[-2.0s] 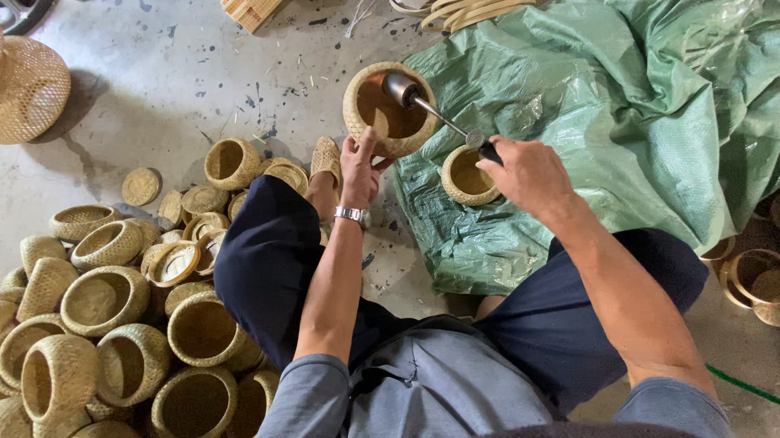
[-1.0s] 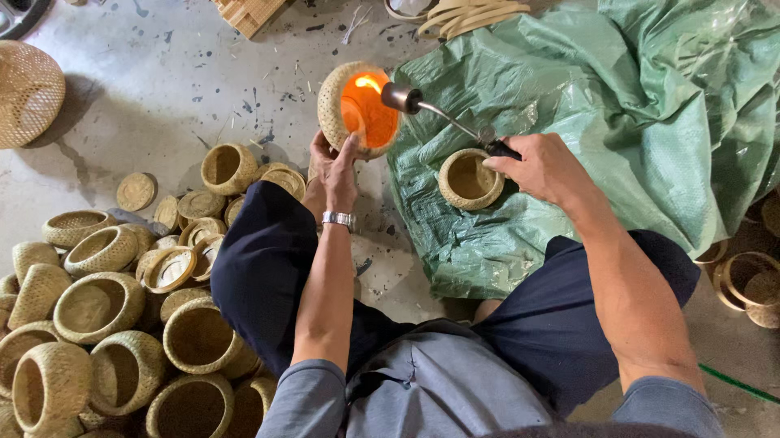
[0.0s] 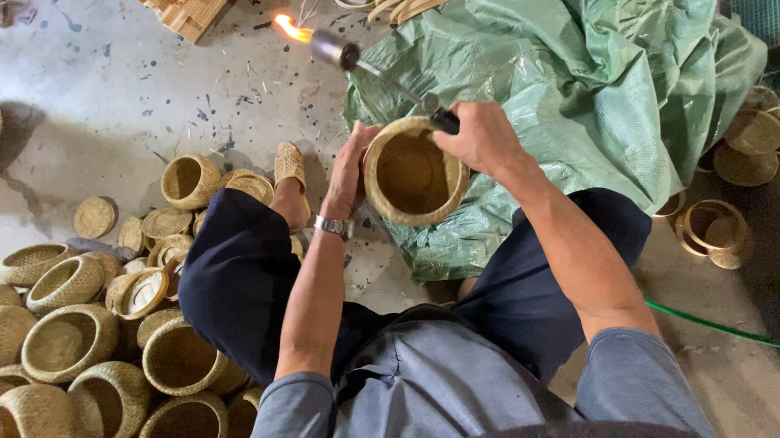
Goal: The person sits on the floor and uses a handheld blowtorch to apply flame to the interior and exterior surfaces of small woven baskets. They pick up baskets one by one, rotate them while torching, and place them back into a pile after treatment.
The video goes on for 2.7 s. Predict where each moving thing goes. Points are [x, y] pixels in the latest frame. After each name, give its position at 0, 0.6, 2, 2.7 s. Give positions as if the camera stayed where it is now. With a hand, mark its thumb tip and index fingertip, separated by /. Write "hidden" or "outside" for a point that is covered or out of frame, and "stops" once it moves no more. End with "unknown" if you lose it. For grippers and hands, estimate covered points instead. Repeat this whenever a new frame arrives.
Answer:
handheld gas blowtorch: [390, 80] [413, 72] [410, 113] [415, 114]
small round woven basket: [416, 172] [323, 102] [268, 117] [269, 151]
left hand: [357, 127]/[379, 128] [326, 136]/[308, 128] [217, 114]/[218, 110] [255, 157]/[271, 158]
right hand: [435, 135]/[451, 126] [456, 120]/[469, 124] [470, 138]/[473, 153] [479, 133]/[494, 158]

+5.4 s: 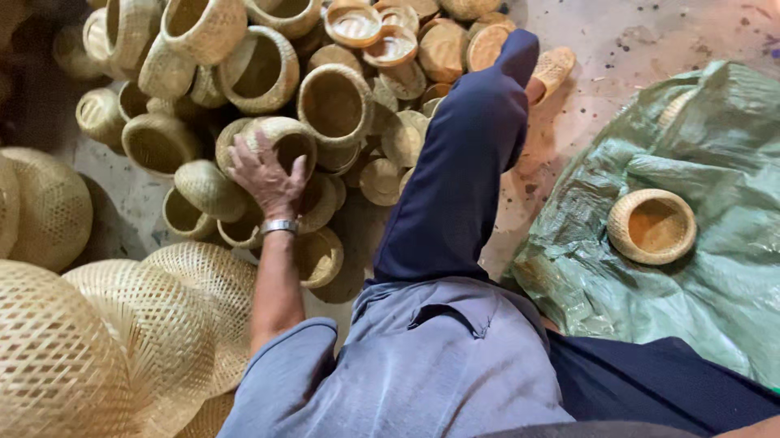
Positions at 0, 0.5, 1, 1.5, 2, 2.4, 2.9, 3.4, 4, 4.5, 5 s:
small round woven basket: [275, 151] [297, 178] stops
small round woven basket: [652, 226] [652, 226] [652, 226] [638, 204] [612, 207] [651, 157] outside outside outside outside outside
left hand: [297, 158]/[257, 129] [299, 136]/[246, 93] [639, 227]/[665, 199] [611, 239]/[625, 201] [598, 214]/[589, 212] [633, 162]/[629, 153] outside outside outside outside [724, 16]/outside

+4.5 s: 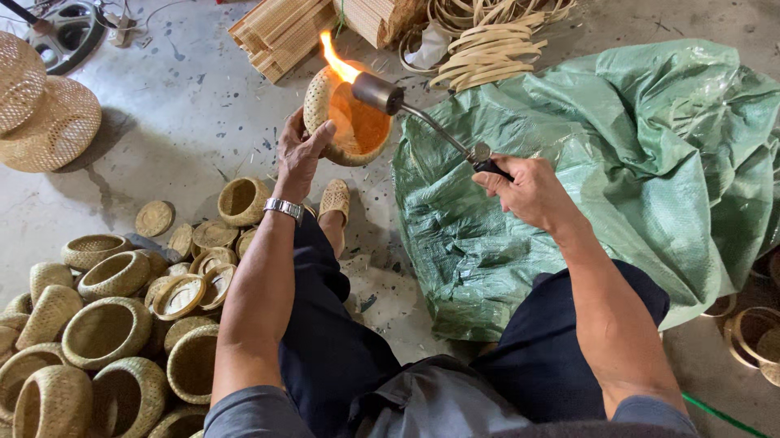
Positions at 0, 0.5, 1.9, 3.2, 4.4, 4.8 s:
handheld gas blowtorch: [436, 128] [435, 152] [460, 109] [427, 151] [436, 149] [440, 133]
small round woven basket: [349, 114] [345, 104] [454, 206] [349, 93] [347, 110] [343, 108]
left hand: [331, 125]/[315, 104] [348, 137]/[308, 96] [414, 170]/[425, 166] [358, 143]/[305, 88] [339, 140]/[298, 96] [325, 135]/[287, 100]
right hand: [479, 177]/[485, 182] [470, 188]/[476, 180] [485, 174]/[504, 163] [465, 188]/[470, 186] [472, 183]/[482, 181] [482, 177]/[491, 192]

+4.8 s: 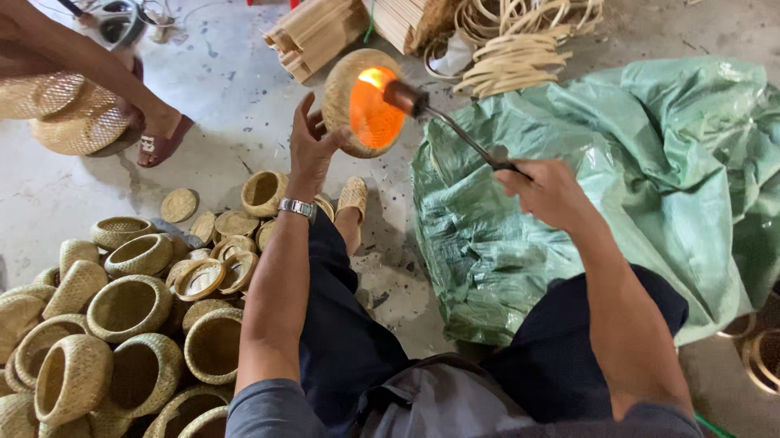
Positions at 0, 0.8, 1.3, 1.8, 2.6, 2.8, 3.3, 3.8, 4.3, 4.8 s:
handheld gas blowtorch: [459, 131] [508, 100] [507, 95] [459, 159] [444, 152] [444, 164] [453, 148] [434, 151] [418, 172] [437, 150]
small round woven basket: [366, 103] [461, 168] [458, 160] [333, 126] [306, 118] [303, 112] [333, 137] [334, 128] [327, 121] [318, 114]
left hand: [347, 129]/[313, 94] [422, 169]/[412, 135] [463, 212]/[469, 201] [294, 112]/[306, 112] [247, 116]/[272, 101] [247, 116]/[270, 99] [294, 118]/[302, 132] [308, 123]/[312, 123] [291, 120]/[301, 110] [273, 120]/[279, 107]
right hand: [499, 176]/[507, 192] [506, 153]/[521, 168] [511, 151]/[519, 168] [513, 195]/[522, 209] [495, 194]/[507, 214] [490, 196]/[505, 216] [493, 187]/[504, 206] [485, 188]/[498, 206] [470, 202]/[480, 211] [479, 190]/[492, 204]

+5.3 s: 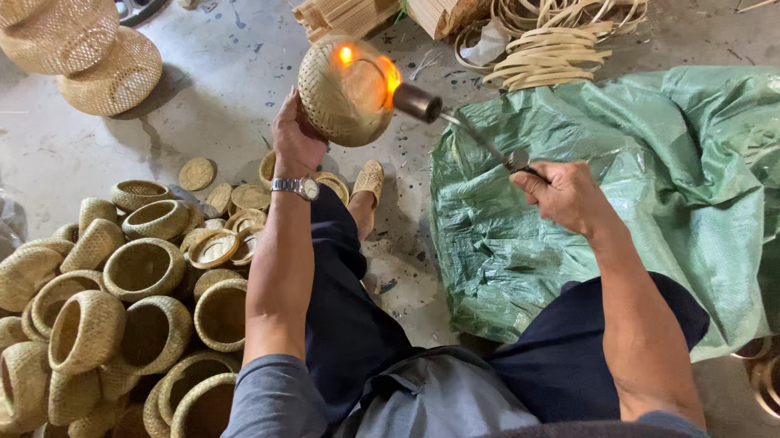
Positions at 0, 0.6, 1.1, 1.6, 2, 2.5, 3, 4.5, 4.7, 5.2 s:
handheld gas blowtorch: [478, 137] [468, 145] [477, 133] [476, 139] [462, 147] [496, 124] [482, 136] [480, 132] [490, 128] [473, 146]
small round woven basket: [346, 91] [333, 86] [333, 99] [330, 109] [345, 105] [344, 106] [351, 120] [362, 130] [352, 110] [367, 108]
left hand: [292, 90]/[307, 80] [278, 96]/[294, 82] [279, 105]/[295, 94] [280, 113]/[294, 109] [296, 105]/[308, 101] [292, 97]/[304, 96] [301, 95]/[311, 95] [317, 107]/[331, 103] [296, 103]/[316, 96] [352, 115]/[357, 99]
right hand: [512, 180]/[522, 199] [515, 183]/[523, 203] [525, 177]/[527, 196] [518, 181]/[525, 197] [506, 189]/[519, 208] [530, 170]/[536, 185] [530, 177]/[542, 201] [534, 168]/[545, 195] [537, 169]/[547, 195] [524, 181]/[534, 203]

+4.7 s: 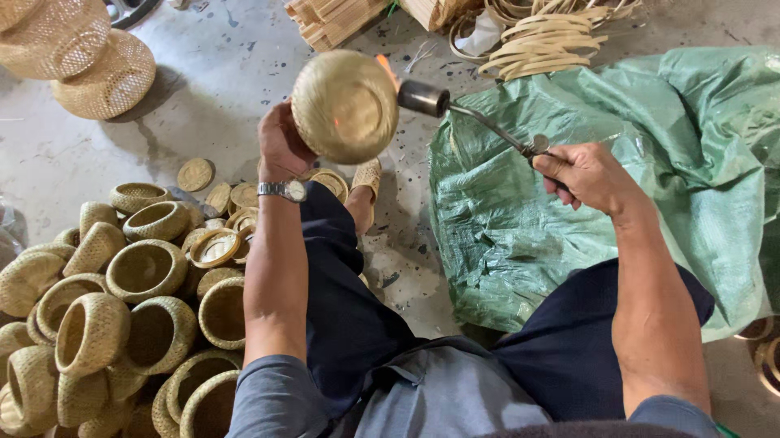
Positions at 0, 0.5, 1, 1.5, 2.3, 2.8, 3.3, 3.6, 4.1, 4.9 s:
handheld gas blowtorch: [485, 122] [468, 140] [476, 126] [517, 75] [497, 113] [462, 144] [488, 127] [488, 117] [481, 134] [552, 87]
small round woven basket: [345, 107] [360, 105] [379, 111] [469, 154] [404, 112] [371, 76] [356, 90] [378, 102] [394, 106] [193, 188]
left hand: [288, 102]/[308, 94] [345, 112]/[350, 95] [387, 159]/[397, 151] [484, 211]/[497, 195] [386, 125]/[376, 107] [390, 124]/[332, 78] [333, 107]/[325, 99] [342, 109]/[347, 105] [400, 145]/[361, 97] [193, 228]/[202, 213]
right hand: [533, 161]/[544, 187] [520, 174]/[531, 195] [523, 164]/[530, 184] [506, 151]/[535, 153] [532, 167]/[536, 167] [509, 180]/[513, 186] [527, 167]/[526, 174] [531, 163]/[532, 175] [520, 174]/[525, 180] [573, 134]/[573, 160]

